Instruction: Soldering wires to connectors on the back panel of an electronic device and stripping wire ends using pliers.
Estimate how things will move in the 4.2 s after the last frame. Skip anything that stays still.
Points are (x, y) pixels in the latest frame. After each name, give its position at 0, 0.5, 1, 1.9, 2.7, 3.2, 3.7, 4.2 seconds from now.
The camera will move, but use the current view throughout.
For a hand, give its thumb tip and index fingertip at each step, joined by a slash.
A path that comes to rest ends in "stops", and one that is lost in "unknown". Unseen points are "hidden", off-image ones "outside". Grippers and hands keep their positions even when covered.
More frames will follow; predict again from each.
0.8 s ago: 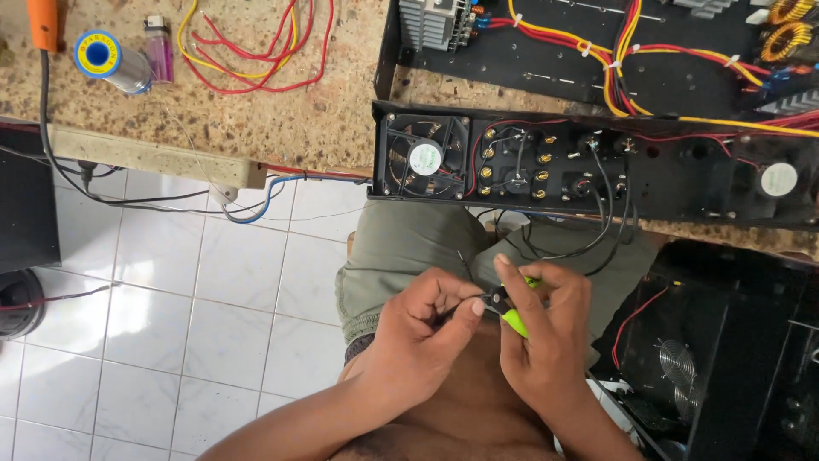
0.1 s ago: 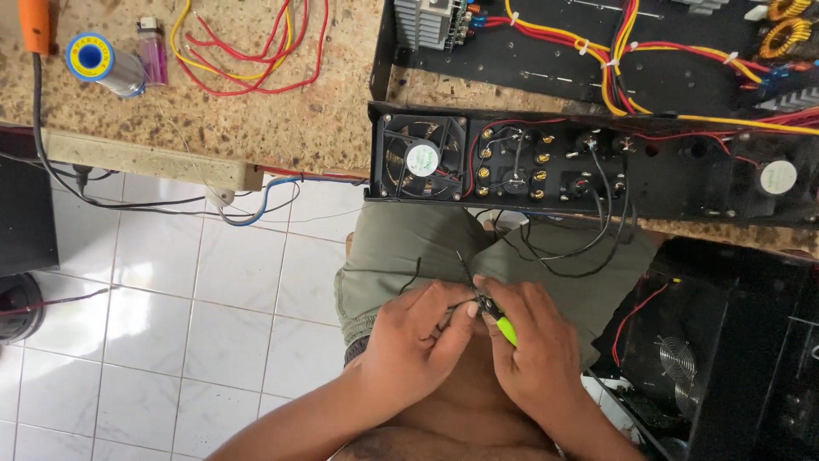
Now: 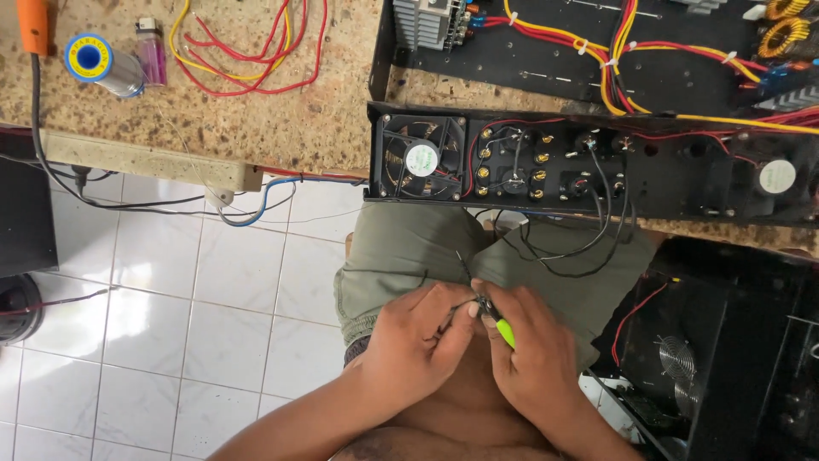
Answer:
green-handled cutting pliers: (496, 320) (503, 321) (533, 337) (594, 354) (562, 355) (565, 328) (514, 378) (472, 361)
short black wire: (448, 318) (461, 311) (515, 335) (504, 341) (467, 351) (488, 329) (468, 346) (430, 336)
left hand: (468, 308)/(471, 300) (471, 310)/(477, 331) (513, 337)/(521, 358) (498, 343)/(504, 345) (496, 348)/(504, 355) (494, 332)/(493, 349) (478, 352)/(477, 352) (453, 338)/(459, 325)
right hand: (489, 318)/(480, 283) (511, 321)/(489, 279) (514, 325)/(514, 287) (551, 336)/(542, 331) (522, 341)/(510, 336) (520, 325)/(507, 323) (514, 364)/(489, 343) (478, 345)/(461, 329)

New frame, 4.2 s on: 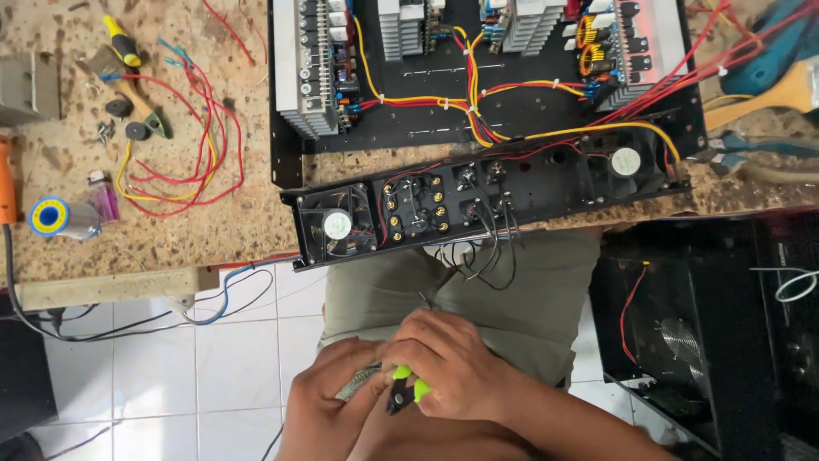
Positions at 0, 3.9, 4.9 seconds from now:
short black wire: (365, 375) (385, 160) (385, 160)
orange-handled soldering iron: (5, 166) outside (496, 338)
left hand: (387, 371)/(393, 358) outside (266, 309)/(293, 314)
right hand: (408, 372)/(391, 361) (509, 379)/(507, 397) (416, 399)/(438, 402)

